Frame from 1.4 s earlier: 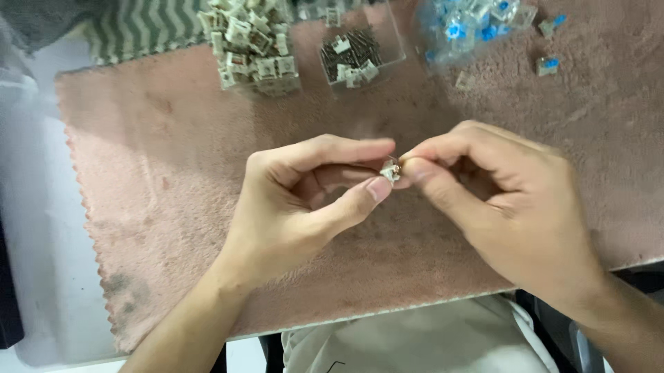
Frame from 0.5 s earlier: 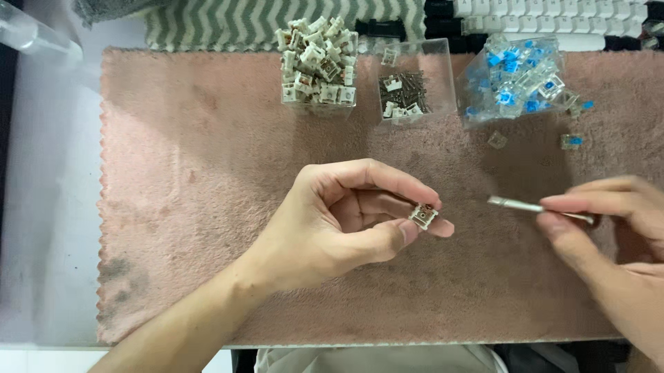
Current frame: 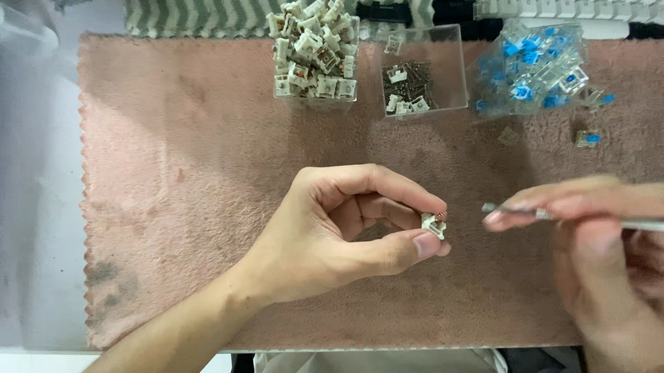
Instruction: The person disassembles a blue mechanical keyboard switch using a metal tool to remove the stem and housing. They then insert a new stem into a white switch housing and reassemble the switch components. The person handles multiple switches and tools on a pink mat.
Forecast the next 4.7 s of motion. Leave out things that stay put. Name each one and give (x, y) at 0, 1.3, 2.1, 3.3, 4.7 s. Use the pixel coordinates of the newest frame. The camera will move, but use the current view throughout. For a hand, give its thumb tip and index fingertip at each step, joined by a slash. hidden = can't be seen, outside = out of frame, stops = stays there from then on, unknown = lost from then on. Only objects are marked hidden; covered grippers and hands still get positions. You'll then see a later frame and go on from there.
white switch bottom housing: (434, 225) (424, 208) (424, 201) (427, 217) (438, 213)
small metal screwdriver: (571, 218) (485, 272) (497, 257) (523, 246) (542, 246)
left hand: (430, 249)/(440, 215) (421, 226)/(431, 200) (423, 223)/(429, 188) (426, 234)/(436, 191) (434, 233)/(447, 201)
right hand: (603, 228)/(559, 209) (469, 271)/(454, 245) (484, 240)/(455, 233) (496, 238)/(474, 234) (531, 247)/(498, 241)

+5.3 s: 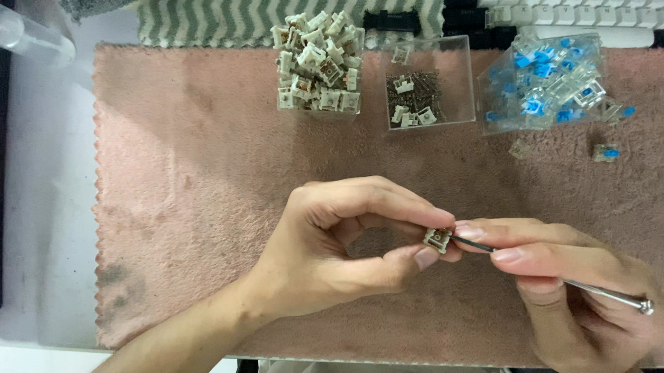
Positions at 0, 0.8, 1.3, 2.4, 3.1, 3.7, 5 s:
white switch bottom housing: (438, 239) (433, 236) (430, 237) (361, 171) (397, 189) (403, 199) (426, 216)
small metal screwdriver: (548, 273) (582, 267) (538, 207) hidden hidden hidden hidden
clear switch top with blue stem: hidden hidden (381, 223) (434, 211) (454, 217) (459, 219) (462, 211)
left hand: (434, 262)/(446, 226) (432, 256)/(433, 230) (422, 256)/(437, 198) (367, 201)/(368, 163) (390, 202)/(407, 178) (396, 211)/(416, 192) (419, 230)/(436, 201)
right hand: (533, 272)/(499, 262) (566, 269)/(524, 245) (545, 213)/(540, 206) (443, 221)/(438, 200) (455, 232)/(455, 209) (478, 229)/(452, 206) (456, 243)/(458, 206)

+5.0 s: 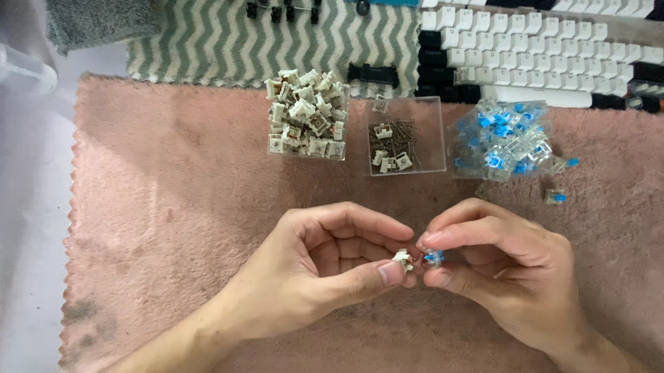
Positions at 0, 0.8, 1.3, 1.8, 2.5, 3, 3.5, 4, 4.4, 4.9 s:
white switch bottom housing: (403, 260) (412, 277) (411, 279) (408, 268) (393, 248) (356, 225) (323, 288) hidden hidden hidden
clear switch top with blue stem: (434, 256) (436, 278) (436, 266) (438, 258) (443, 250) (405, 266) (393, 291) (447, 239) (461, 244) (500, 310)
left hand: (396, 274)/(411, 244) (402, 288)/(423, 256) (402, 294)/(419, 250) (394, 276)/(412, 261) (387, 252)/(409, 237) (354, 234)/(372, 217) (323, 305)/(333, 275) (381, 289)/(391, 273) (382, 273)/(410, 269) (464, 278)/(466, 266)
right hand: (429, 281)/(430, 248) (434, 291)/(428, 266) (438, 281)/(428, 257) (442, 269)/(430, 248) (444, 259)/(435, 241) (408, 265)/(402, 250) (399, 274)/(390, 263) (445, 233)/(441, 216) (449, 236)/(444, 222) (478, 283)/(468, 266)

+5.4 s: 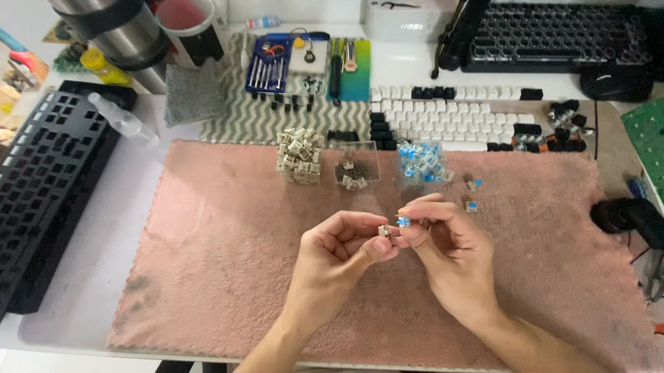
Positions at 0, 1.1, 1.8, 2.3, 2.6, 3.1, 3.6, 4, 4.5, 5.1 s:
white switch bottom housing: (385, 231) (384, 237) (370, 249) (369, 248) (367, 250) (367, 248) (367, 256) (367, 264) (361, 262) (358, 269)
clear switch top with blue stem: (404, 221) (401, 240) (386, 252) (378, 250) (375, 252) (376, 252) (374, 260) (377, 267) (372, 265) (368, 273)
left hand: (386, 244)/(384, 226) (380, 246)/(387, 230) (364, 251)/(377, 245) (362, 252)/(372, 244) (362, 254)/(371, 246) (364, 258)/(369, 242) (364, 273)/(368, 248) (364, 282)/(367, 264) stops
right hand: (408, 229)/(408, 217) (403, 244)/(403, 234) (393, 245)/(388, 241) (384, 245)/(381, 238) (380, 249)/(376, 240) (378, 253)/(376, 241) (384, 258)/(381, 249) (384, 268)/(379, 255) (379, 263)/(373, 254) (370, 275)/(365, 263)

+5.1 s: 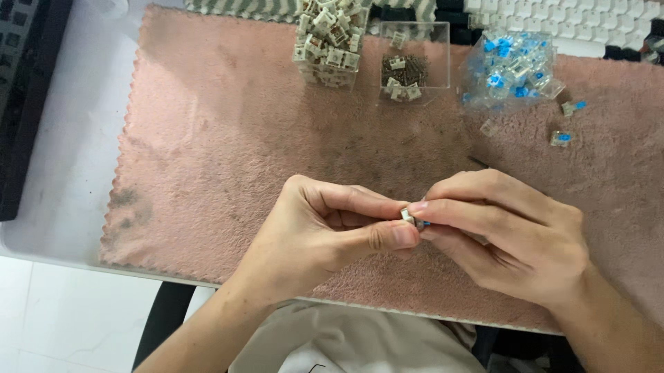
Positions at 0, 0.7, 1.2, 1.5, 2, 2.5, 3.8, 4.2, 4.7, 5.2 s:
white switch bottom housing: (408, 217) (402, 227) (388, 213) (394, 219) (384, 212) (387, 210) (397, 234) (393, 239) (398, 221) (402, 209)
clear switch top with blue stem: (422, 224) (411, 235) (399, 219) (401, 218) (398, 212) (400, 210) (405, 230) (400, 233) (405, 216) (410, 206)
left hand: (412, 241)/(416, 215) (405, 250)/(409, 224) (376, 217)/(389, 199) (382, 216)/(388, 197) (374, 213)/(374, 191) (378, 221)/(377, 190) (372, 230)/(387, 214) (370, 241)/(385, 223) (385, 219)/(388, 203) (398, 223)/(397, 198)
right hand: (423, 225)/(419, 209) (422, 239)/(414, 217) (404, 226)/(403, 202) (406, 223)/(404, 213) (409, 216)/(400, 205) (413, 211)/(404, 202) (411, 242)/(408, 222) (402, 243)/(423, 229) (406, 224)/(430, 210) (411, 222)/(421, 199)

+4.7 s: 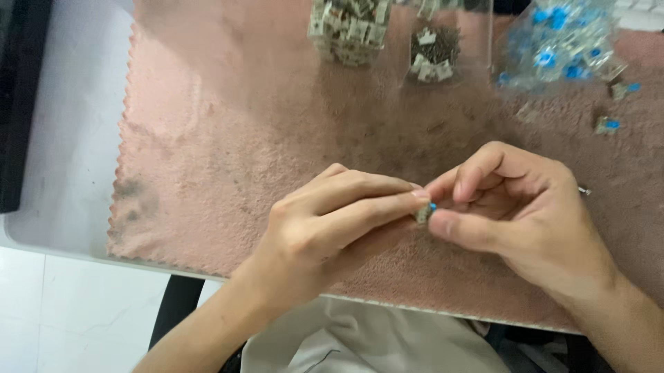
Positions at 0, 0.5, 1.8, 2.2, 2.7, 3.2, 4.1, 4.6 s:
white switch bottom housing: (422, 214) (430, 204) (430, 201) (443, 190) (438, 201) (431, 194) outside outside
clear switch top with blue stem: (431, 209) (440, 201) (441, 201) (444, 205) (439, 210) (435, 206) outside hidden
left hand: (415, 219)/(421, 202) (434, 225)/(434, 198) (428, 214)/(433, 196) (436, 224)/(429, 198) (436, 226)/(428, 206) (430, 212)/(425, 192) (445, 139)/(449, 124) (432, 70)/(438, 46)
right hand: (434, 220)/(462, 205) (446, 223)/(461, 199) (456, 215)/(445, 170) (450, 219)/(463, 194) (444, 220)/(486, 179) (442, 217)/(464, 178) outside (537, 127)/(541, 123)

